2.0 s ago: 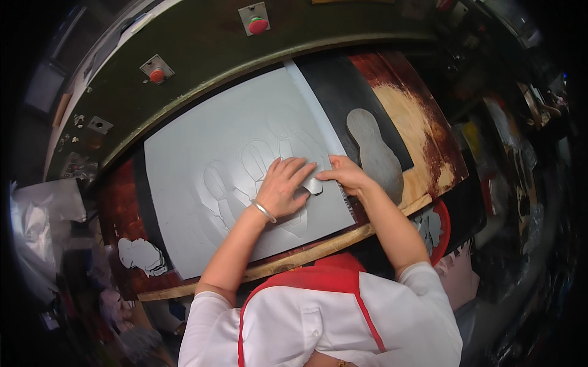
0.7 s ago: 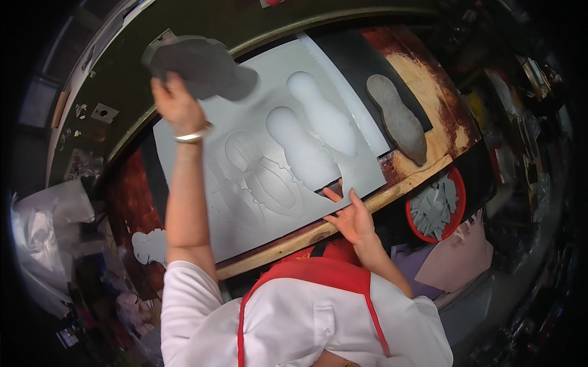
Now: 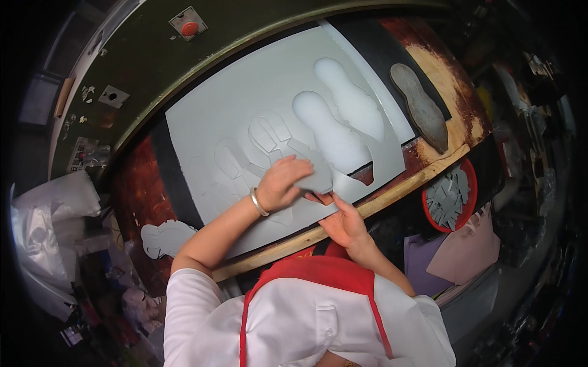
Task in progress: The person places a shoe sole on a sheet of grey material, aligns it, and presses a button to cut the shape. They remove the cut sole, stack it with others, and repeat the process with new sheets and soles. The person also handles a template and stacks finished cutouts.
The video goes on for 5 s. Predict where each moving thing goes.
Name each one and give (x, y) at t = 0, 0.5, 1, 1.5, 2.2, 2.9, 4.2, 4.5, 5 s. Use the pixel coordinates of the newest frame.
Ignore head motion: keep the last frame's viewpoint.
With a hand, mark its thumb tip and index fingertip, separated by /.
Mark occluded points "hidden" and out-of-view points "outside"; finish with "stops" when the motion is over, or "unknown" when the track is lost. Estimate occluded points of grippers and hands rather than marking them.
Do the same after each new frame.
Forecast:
grey material sheet: (285, 142) (288, 148) (275, 147) (271, 150) (272, 149) (266, 144) (221, 158) stops
bunch of grey sole cutouts: (294, 158) (190, 118) (162, 92) (252, 186) (106, 118) (178, 165) (178, 232) hidden hidden
stack of grey sole cutouts: (167, 239) (167, 239) (167, 239) (167, 239) (167, 239) (167, 239) (191, 242) (185, 251) (176, 264)
left hand: (298, 179)/(304, 163) (163, 121)/(159, 109) (142, 94)/(144, 85) (261, 217)/(268, 203) (86, 127)/(82, 121) (173, 173)/(172, 168) (175, 211)/(174, 212) (183, 252)/(184, 229) (181, 279)/(165, 250)
right hand: (336, 194)/(320, 183) (320, 211)/(314, 192) (314, 215)/(313, 195) (291, 226)/(284, 213) (298, 217)/(290, 203) (272, 223)/(266, 222) (190, 227)/(193, 206) (198, 253)/(204, 227) (200, 278)/(189, 252)

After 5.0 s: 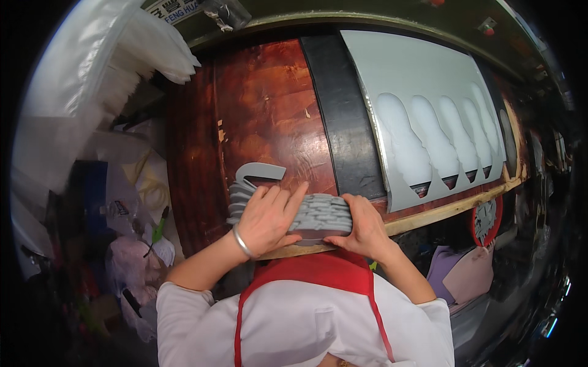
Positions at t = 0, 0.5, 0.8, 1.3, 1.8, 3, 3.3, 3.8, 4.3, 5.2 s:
stack of grey sole cutouts: (299, 213) (282, 201) (285, 180) (294, 192) (334, 185) (156, 329) (166, 326) (166, 316) stops
left hand: (295, 237)/(301, 186) (297, 223)/(295, 182) (280, 207)/(259, 167) (313, 222)/(262, 180) (323, 204)/(276, 175) (145, 336)/(139, 325) (152, 337)/(152, 324) (148, 318)/(153, 311) (150, 334)/(148, 326) (321, 299)/(320, 294)
right hand: (330, 238)/(339, 197) (326, 206)/(310, 171) (344, 218)/(373, 119) (287, 219)/(295, 139) (315, 172)/(312, 143) (157, 329)/(163, 346) (172, 317)/(180, 331) (183, 310)/(185, 328) (172, 313)/(169, 291) (337, 268)/(335, 257)

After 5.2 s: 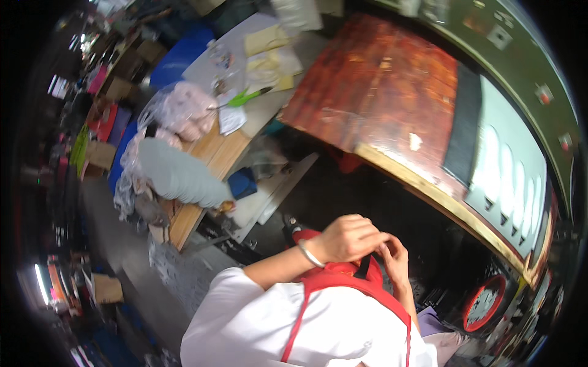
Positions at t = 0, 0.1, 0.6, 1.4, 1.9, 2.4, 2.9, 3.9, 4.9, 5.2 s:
grey material sheet: (510, 170) (510, 170) (523, 186) (522, 179) (519, 175) (515, 175) (514, 167) (520, 146) (517, 134) (517, 146)
sole-shaped cutting die: (542, 236) (542, 236) (542, 236) (542, 236) (542, 236) (542, 226) (547, 211) (515, 107) stops
sliding wooden press table: (450, 138) (450, 138) (450, 138) (450, 138) (450, 138) (450, 138) (450, 138) (453, 163) (478, 153) (486, 162)
left hand: (377, 246)/(383, 237) (419, 260)/(426, 251) (468, 174)/(480, 155) (461, 128)/(449, 120) (473, 174)/(458, 159) (475, 143)/(467, 132) (472, 147)/(468, 132) (473, 130)/(468, 122) (474, 120)/(470, 124) (470, 152)/(463, 154)
right hand: (380, 245)/(382, 235) (404, 262)/(408, 251) (473, 267)/(478, 264) (525, 236)/(522, 240) (522, 270)/(523, 271) (525, 243)/(538, 235) (532, 235)/(542, 227) (546, 151)/(551, 157) (527, 172)/(525, 181) (512, 140)/(520, 132)

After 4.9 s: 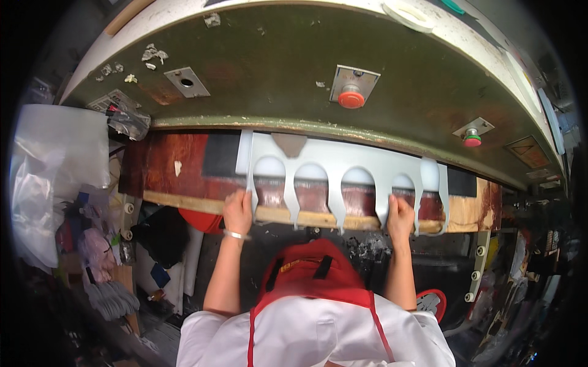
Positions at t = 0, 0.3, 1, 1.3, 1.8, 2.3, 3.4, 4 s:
grey material sheet: (342, 163) (338, 187) (339, 209) (342, 201) (332, 170) (343, 169) (335, 205) (337, 164)
sole-shaped cutting die: (289, 143) (289, 143) (330, 190) (329, 168) (329, 168) (329, 168) (366, 188) (377, 149)
sliding wooden press table: (317, 188) (312, 212) (295, 227) (315, 210) (333, 186) (292, 176) (312, 223) (336, 179)
left hand: (249, 193)/(247, 199) (250, 235)/(245, 239) (252, 268)/(246, 268) (248, 235)/(243, 235) (243, 166)/(243, 172) (261, 172)/(257, 178) (250, 257)/(244, 253) (245, 171)/(243, 171)
right hand: (391, 198)/(392, 209) (326, 182)/(351, 155) (323, 242)/(342, 207) (405, 158)/(439, 148) (443, 147)/(477, 157) (398, 185)/(397, 189) (354, 232)/(384, 208) (443, 127)/(478, 143)

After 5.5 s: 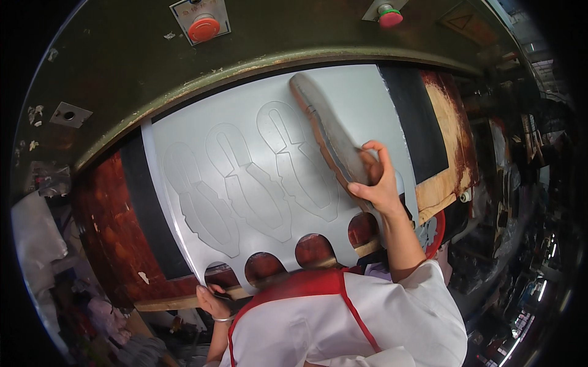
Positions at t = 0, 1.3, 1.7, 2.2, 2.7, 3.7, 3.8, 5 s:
grey material sheet: (276, 179) (277, 107) (279, 146) (285, 177) (285, 172) (273, 105) (270, 105) (323, 188)
sole-shaped cutting die: (331, 136) hidden (341, 99) (352, 157) (374, 116) hidden hidden (418, 158)
sliding wooden press table: (280, 197) (296, 132) (300, 160) (302, 185) (302, 185) (331, 110) (331, 108) (346, 193)
left hand: (198, 287)/(211, 293) (162, 168)/(171, 179) (181, 235)/(194, 241) (202, 291)/(208, 301) (197, 277)/(203, 288) (143, 162)/(144, 165) (143, 163)/(144, 166) (270, 208)/(269, 197)
right hand: (346, 189)/(359, 148) (387, 91)/(390, 96) (391, 122)/(415, 102) (358, 215)/(377, 171) (375, 159)/(407, 125) (367, 84)/(371, 90) (367, 84)/(369, 91) (413, 189)/(426, 162)

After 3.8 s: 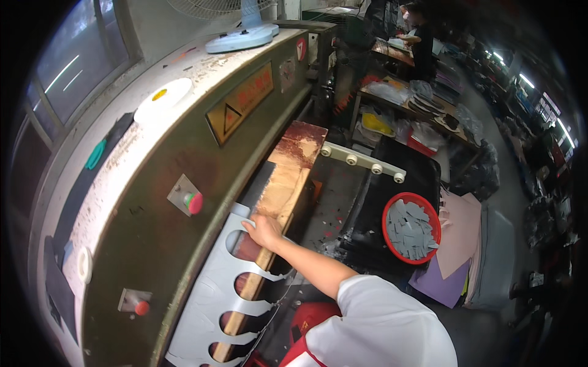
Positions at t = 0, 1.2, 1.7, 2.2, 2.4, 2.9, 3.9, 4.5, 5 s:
grey material sheet: (213, 292) (280, 318) (280, 318) (277, 316) (280, 319) (282, 313) (276, 277) (278, 333) (275, 339)
sole-shaped cutting die: hidden (317, 237) (344, 217) stops
bunch of grey sole cutouts: hidden (305, 272) (305, 272) (303, 271) (307, 270) (310, 309) (297, 335) (269, 340) outside
sliding wooden press table: (248, 252) (307, 296) stops
left hand: outside (266, 351)/(259, 347) (318, 292)/(314, 281) (331, 299)/(324, 278) (317, 286)/(311, 268) (316, 328)/(323, 307) (314, 340)/(307, 327) (265, 350)/(258, 343) outside
right hand: (244, 224)/(252, 222) (337, 256)/(328, 227) (343, 270)/(332, 248) (328, 272)/(314, 260) (330, 262)/(318, 250) (362, 310)/(360, 312) (280, 314)/(301, 328) (327, 321)/(338, 325) (320, 358)/(337, 361)

